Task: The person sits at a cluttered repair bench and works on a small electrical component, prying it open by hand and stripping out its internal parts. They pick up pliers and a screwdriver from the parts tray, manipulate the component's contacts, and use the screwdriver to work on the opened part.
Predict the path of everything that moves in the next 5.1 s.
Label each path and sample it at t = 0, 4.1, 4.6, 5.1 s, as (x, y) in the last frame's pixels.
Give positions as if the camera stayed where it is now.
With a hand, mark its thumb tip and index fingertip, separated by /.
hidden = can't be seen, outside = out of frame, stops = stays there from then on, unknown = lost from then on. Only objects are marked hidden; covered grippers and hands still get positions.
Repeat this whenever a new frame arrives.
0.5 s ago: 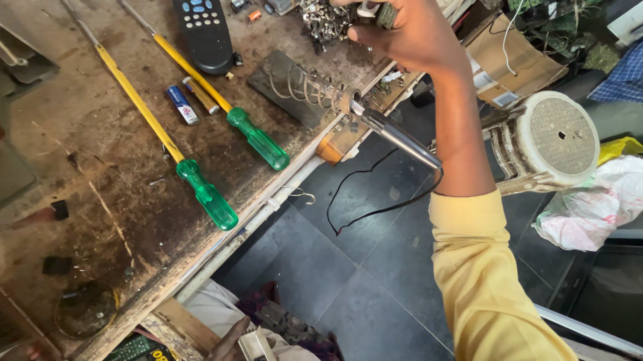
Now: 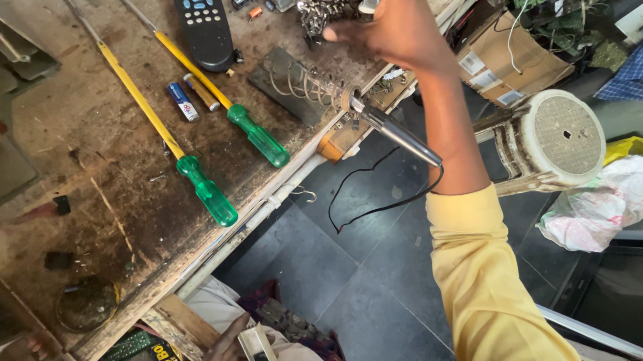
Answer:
small metal heat sink with black component: (256, 345) (270, 339) (269, 342) outside
left hand: (237, 328)/(258, 305) (252, 343)/(264, 311) (273, 360)/(262, 314) outside

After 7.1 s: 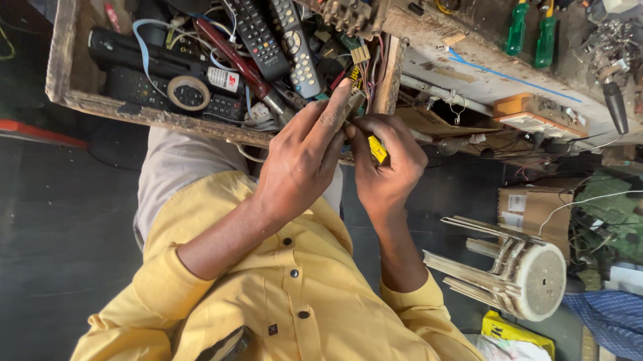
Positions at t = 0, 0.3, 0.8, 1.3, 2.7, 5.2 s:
small metal heat sink with black component: (351, 106) (348, 105) (346, 110) (340, 115) (332, 118) (374, 162)
long yellow screwdriver with green handle: (521, 5) (521, 5) (521, 5) (521, 5) (521, 5) (558, 210)
left hand: (342, 134)/(345, 78) (338, 130)/(341, 82) (327, 126)/(337, 99) (324, 129)/(328, 100) (319, 128)/(326, 106) (368, 172)/(373, 151)
right hand: (353, 127)/(362, 120) (352, 126)/(358, 119) (340, 130)/(348, 120) (341, 132)/(347, 123) (333, 134)/(341, 126) (600, 216)/(600, 224)

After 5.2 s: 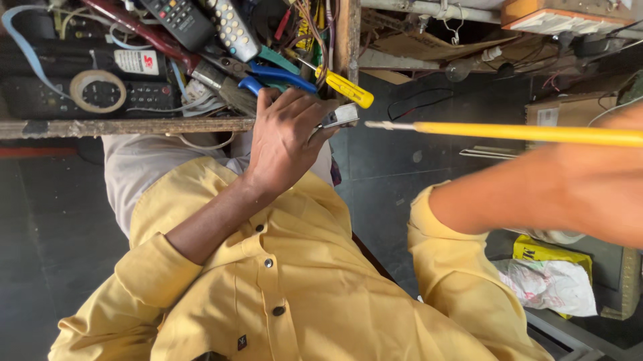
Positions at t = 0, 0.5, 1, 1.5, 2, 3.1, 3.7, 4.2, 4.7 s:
small metal heat sink with black component: (340, 117) (337, 113) (336, 110) (333, 108) (336, 108) (340, 113) (348, 104) (348, 105) (354, 107)
long yellow screwdriver with green handle: (573, 135) (519, 102) (510, 123) (539, 100) (547, 78) (576, 117) (577, 87) (567, 88) (542, 100)
left hand: (335, 130)/(335, 104) (331, 129)/(325, 107) (329, 126)/(327, 98) (318, 128)/(321, 96) (324, 129)/(324, 102) (329, 126)/(325, 99) (340, 122)/(327, 100) (335, 123)/(346, 87) (338, 120)/(343, 91)
right hand: (637, 127)/(635, 138) (585, 82)/(598, 110) (579, 95)/(595, 92) (595, 110)/(603, 113) (612, 71)/(611, 67) outside outside outside outside

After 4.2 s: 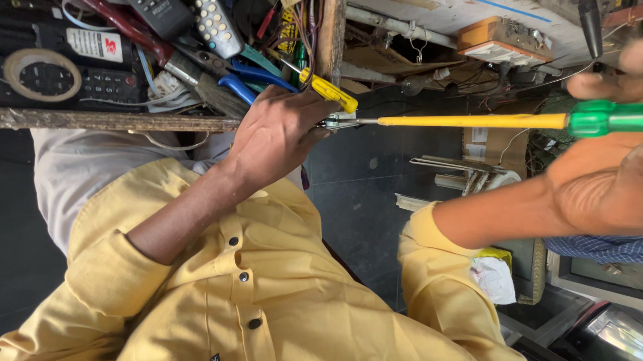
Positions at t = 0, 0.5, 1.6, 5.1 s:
small metal heat sink with black component: (340, 121) (343, 123) (336, 138) (341, 116)
long yellow screwdriver with green handle: (527, 121) (513, 131) (576, 174) (539, 125)
left hand: (325, 138)/(339, 104) (327, 135)/(334, 107) (323, 147)/(335, 126) (336, 133)/(328, 113)
right hand: (632, 127)/(611, 92) (605, 149)/(616, 119) (577, 158)/outside (629, 147)/outside

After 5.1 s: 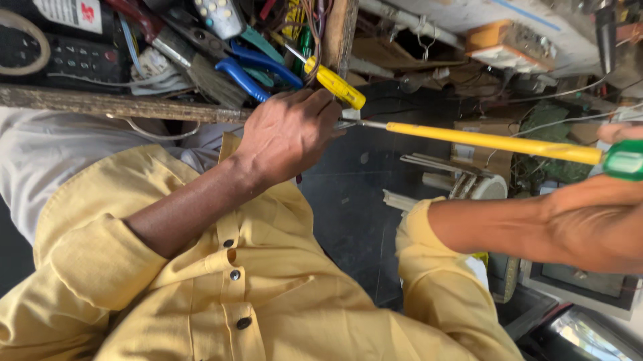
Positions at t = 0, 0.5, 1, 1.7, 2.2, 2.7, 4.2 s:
long yellow screwdriver with green handle: (553, 150) (553, 136) (547, 149) (541, 153) (527, 159) (519, 165) (540, 155)
left hand: (339, 137)/(332, 116) (331, 131)/(330, 113) (337, 136)/(335, 110) (341, 141)/(335, 115) (328, 144)/(331, 123) (324, 146)/(326, 130) (330, 142)/(327, 123)
right hand: outside (614, 165)/outside (610, 171)/outside (469, 241)/(620, 166) (467, 232)/(609, 152) (457, 237)/(600, 154) (470, 237)/outside

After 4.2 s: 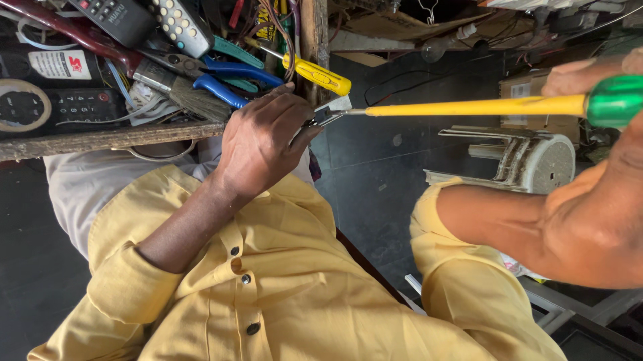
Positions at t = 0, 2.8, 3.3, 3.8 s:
small metal heat sink with black component: (330, 111) (334, 59) (324, 99) (297, 98)
long yellow screwdriver with green handle: (537, 105) hidden (588, 164) outside
left hand: (318, 131)/(309, 112) (320, 100)/(325, 80) (321, 120)/(313, 95) (293, 117)/(265, 70)

